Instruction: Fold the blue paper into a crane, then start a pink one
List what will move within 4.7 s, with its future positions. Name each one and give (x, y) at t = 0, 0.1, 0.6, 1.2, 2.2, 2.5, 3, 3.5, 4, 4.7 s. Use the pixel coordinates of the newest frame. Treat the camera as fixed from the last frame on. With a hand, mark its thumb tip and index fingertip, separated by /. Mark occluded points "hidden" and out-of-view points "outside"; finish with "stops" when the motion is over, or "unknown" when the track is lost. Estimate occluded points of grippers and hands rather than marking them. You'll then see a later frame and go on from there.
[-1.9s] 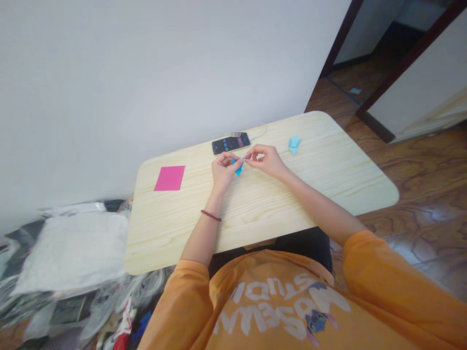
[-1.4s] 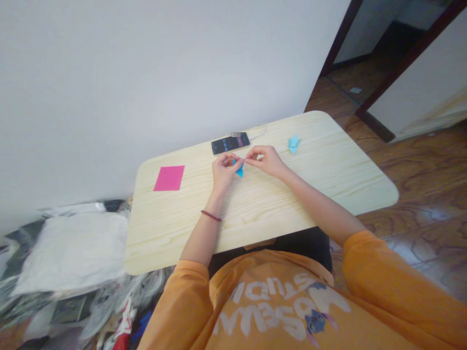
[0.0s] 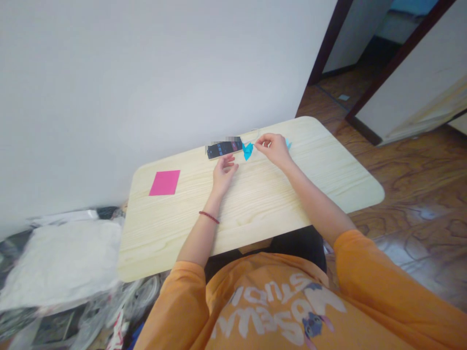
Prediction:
bright blue paper crane: (248, 151) (257, 143) (274, 140) (273, 144) stops
left hand: (238, 165)/(233, 156) (239, 168)/(236, 158) (238, 169)/(236, 159) (238, 169)/(236, 158) (198, 168)/(196, 161) (189, 175)/(171, 167) (182, 174)/(183, 177) (174, 171)/(170, 171) (177, 177)/(171, 175) (166, 172)/(167, 174)
right hand: (255, 144)/(256, 146) (264, 137)/(264, 138) (281, 133)/(280, 135) (280, 137)/(279, 137) (208, 163)/(208, 166) (203, 170)/(202, 170) stops

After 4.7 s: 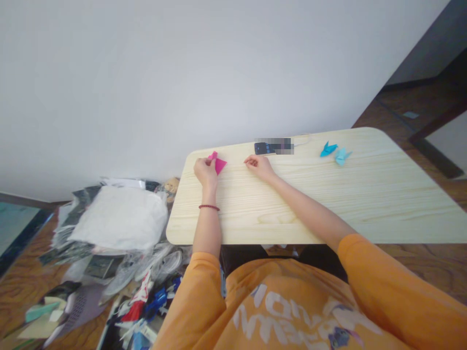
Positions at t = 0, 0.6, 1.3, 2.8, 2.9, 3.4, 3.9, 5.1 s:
pink origami paper sheet: (216, 161) (260, 145) (280, 161) (287, 162) (286, 161) (286, 161) (291, 158) (289, 162)
left hand: (213, 159)/(213, 162) (249, 140)/(247, 145) (268, 153)/(260, 158) (279, 159)/(276, 160) (276, 157)/(273, 157) (277, 162)/(269, 154) (280, 161)/(279, 156) (280, 159)/(274, 159)
right hand: (248, 166)/(244, 165) (274, 146)/(271, 132) (284, 166)/(278, 158) (284, 163)/(286, 162) (285, 161)/(287, 160) (286, 168)/(286, 164) (290, 158)/(292, 157) (284, 164)/(283, 160)

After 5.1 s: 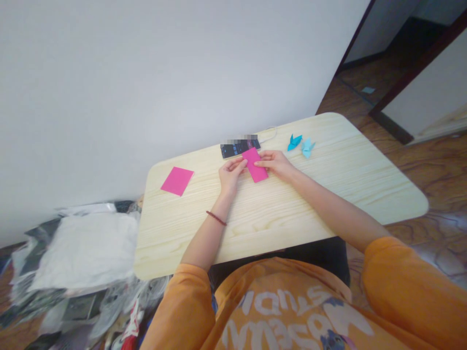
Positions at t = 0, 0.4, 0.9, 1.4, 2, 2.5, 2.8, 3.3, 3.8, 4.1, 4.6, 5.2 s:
right hand: (253, 165)/(254, 159) (253, 163)/(251, 160) (253, 163)/(253, 162) (254, 163)/(255, 162) (253, 163)/(256, 163) (253, 164)/(257, 164) (251, 169)/(252, 169) (249, 170)/(251, 168) (249, 168)/(251, 168) (249, 171)/(252, 170) (249, 171)/(253, 171) (249, 171)/(255, 173)

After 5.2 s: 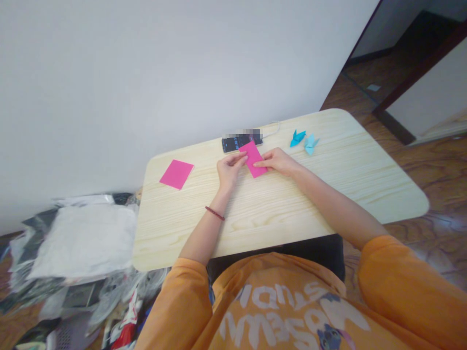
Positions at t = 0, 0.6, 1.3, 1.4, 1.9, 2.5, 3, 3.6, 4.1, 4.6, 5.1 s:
left hand: (248, 157)/(245, 153) (249, 157)/(241, 156) (249, 157)/(243, 156) (249, 157)/(244, 152) (250, 157)/(245, 150) (250, 157)/(244, 150) (244, 154)/(238, 147) (253, 160)/(248, 153) (258, 164)/(253, 158) (254, 164)/(251, 158) (235, 146)/(241, 149)
right hand: (250, 166)/(256, 168) (250, 167)/(256, 167) (250, 167)/(255, 167) (250, 167)/(255, 167) (249, 166)/(255, 166) (251, 154)/(260, 164) (252, 154)/(262, 166) (254, 155)/(261, 158) (256, 154)/(263, 157) (259, 152)/(258, 148) (259, 153)/(259, 155)

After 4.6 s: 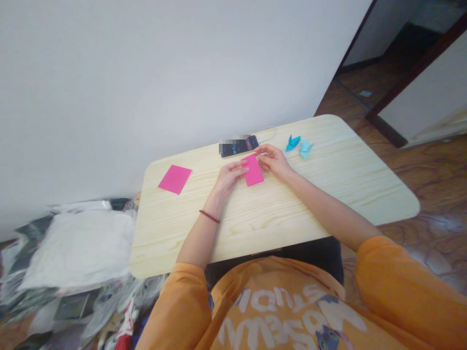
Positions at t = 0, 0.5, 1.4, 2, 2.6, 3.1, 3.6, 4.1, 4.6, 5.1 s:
pink origami paper sheet: (252, 169) (249, 159) (248, 166) (247, 162) (249, 167) (257, 159) (256, 162) (249, 162) (248, 161) (244, 155)
left hand: (251, 169)/(248, 163) (233, 151)/(239, 155) (243, 159)/(235, 152) (238, 158)/(233, 154) (242, 165)/(244, 165) (228, 163)/(229, 161) (241, 165)/(240, 159) (240, 161)/(238, 161) (239, 160)/(234, 159) (234, 162)/(237, 157)
right hand: (255, 157)/(255, 153) (256, 158)/(256, 160) (256, 159)/(257, 161) (253, 158)/(255, 157) (251, 160)/(253, 161) (260, 153)/(262, 153) (259, 155)/(259, 154) (261, 145)/(256, 152) (254, 159)/(258, 154) (255, 163)/(252, 155)

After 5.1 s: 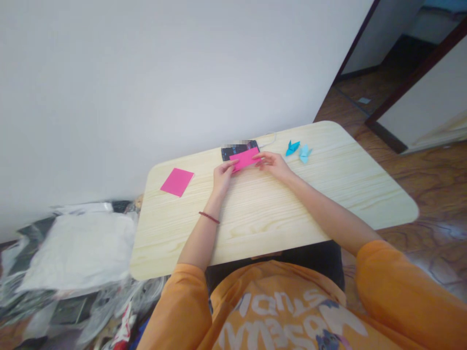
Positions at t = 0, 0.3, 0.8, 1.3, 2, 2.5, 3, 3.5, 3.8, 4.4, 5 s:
pink origami paper sheet: (245, 159) (251, 157) (249, 165) (247, 167) (253, 163) (254, 164) (255, 162) (256, 162) (256, 162) (251, 160) (249, 160)
left hand: (235, 166)/(238, 161) (244, 171)/(246, 162) (240, 164)/(231, 162) (241, 165)/(236, 158) (247, 165)/(246, 162) (250, 167)/(243, 161) (249, 166)/(242, 161) (250, 166)/(241, 160) (249, 165)/(240, 161) (245, 163)/(238, 163) (243, 163)/(234, 167)
right hand: (256, 167)/(253, 160) (257, 157)/(263, 156) (253, 173)/(248, 161) (253, 178)/(245, 170) (252, 164)/(255, 164) (251, 165)/(257, 164) (250, 169)/(255, 162) (251, 168)/(255, 162) (251, 168)/(256, 162) (250, 169)/(258, 159) (249, 171)/(254, 157)

